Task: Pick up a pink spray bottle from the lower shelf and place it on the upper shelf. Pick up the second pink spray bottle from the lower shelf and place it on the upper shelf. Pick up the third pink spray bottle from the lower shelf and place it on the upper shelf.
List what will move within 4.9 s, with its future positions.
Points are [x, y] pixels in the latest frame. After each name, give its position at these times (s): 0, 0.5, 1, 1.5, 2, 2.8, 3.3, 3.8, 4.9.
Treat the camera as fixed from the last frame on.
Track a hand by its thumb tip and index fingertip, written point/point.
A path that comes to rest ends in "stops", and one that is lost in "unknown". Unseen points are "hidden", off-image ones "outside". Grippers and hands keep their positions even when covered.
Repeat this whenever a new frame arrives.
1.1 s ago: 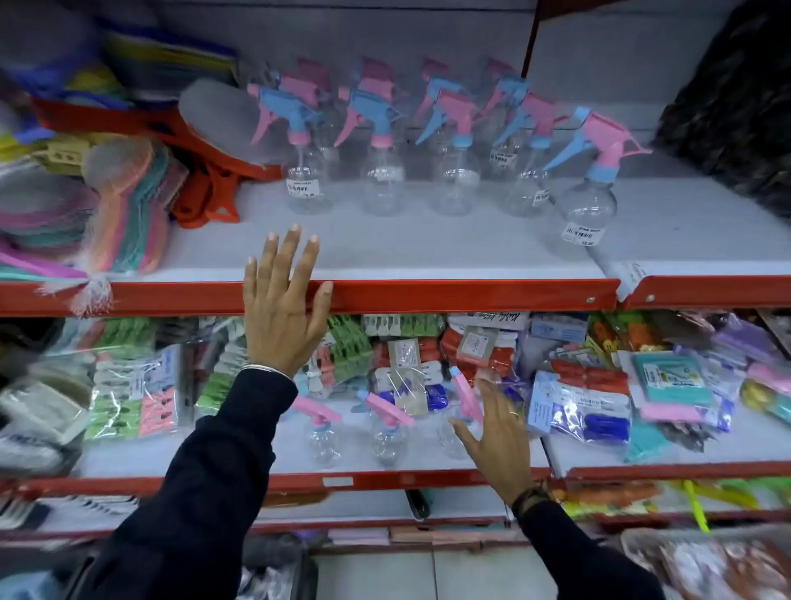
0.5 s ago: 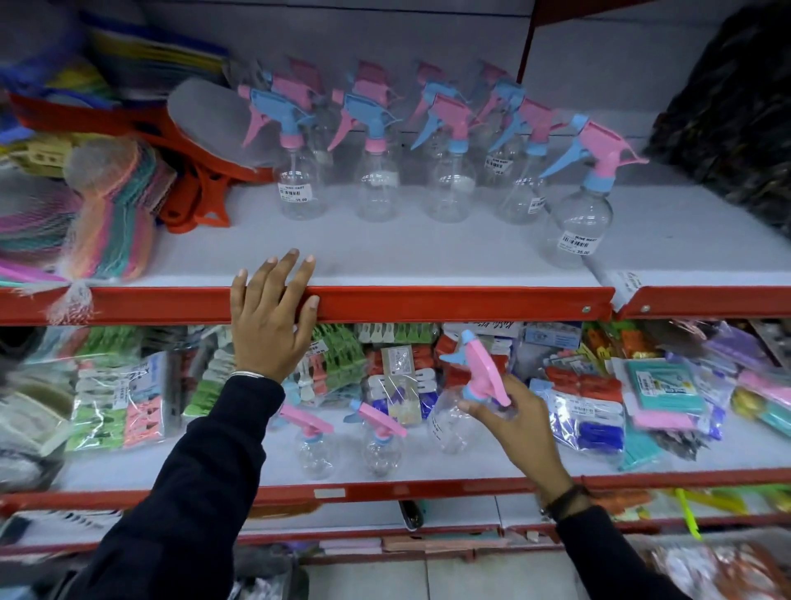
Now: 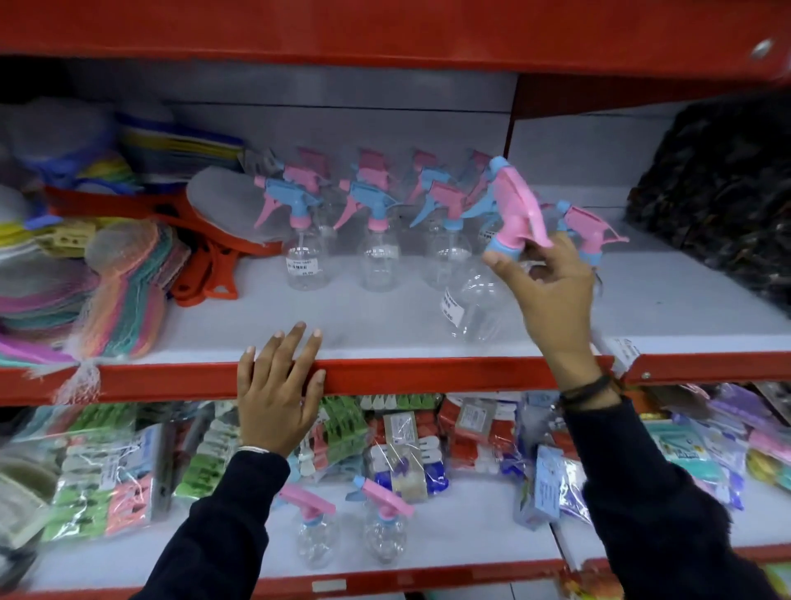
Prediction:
clear spray bottle with pink head: [491, 260] [462, 275] stops
clear spray bottle with pink head: [387, 521] [387, 521] [387, 521] [387, 521] [392, 433] [362, 270] stops
clear spray bottle with pink head: [314, 527] [314, 527] [314, 527] [314, 527] [314, 527] [314, 527] [314, 527] [313, 518] [277, 270]
left hand: [316, 362]/[311, 327] [318, 360]/[312, 326] [310, 362]/[304, 325] [251, 363]/[245, 326] [251, 363]/[245, 327] [251, 362]/[247, 329] [250, 364]/[246, 329] [216, 369]/[211, 331] [215, 369]/[214, 333]
right hand: [487, 252]/[504, 238] [458, 259]/[473, 257] [474, 282]/[489, 262] [366, 531]/[390, 470] [390, 438]/[409, 408] [354, 255]/[375, 252] [362, 275]/[388, 259] [296, 536]/[311, 497] [258, 258]/[282, 246]

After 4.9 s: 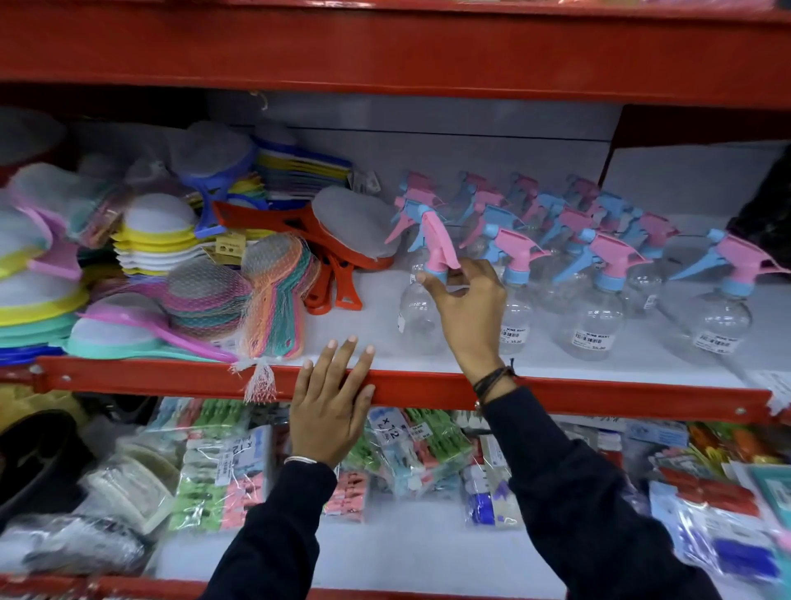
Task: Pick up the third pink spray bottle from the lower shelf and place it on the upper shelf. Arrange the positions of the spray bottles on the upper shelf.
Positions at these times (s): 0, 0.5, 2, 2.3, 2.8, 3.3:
left hand: [367, 376]/[363, 341] [368, 380]/[366, 346] [515, 343]/[495, 305] [584, 328]/[570, 290] [620, 338]/[580, 296] [712, 348]/[674, 299]
right hand: [421, 273]/[438, 263] [425, 277]/[436, 265] [564, 295]/[536, 331] [671, 310]/[645, 292] [696, 302]/[645, 308] outside/[749, 302]

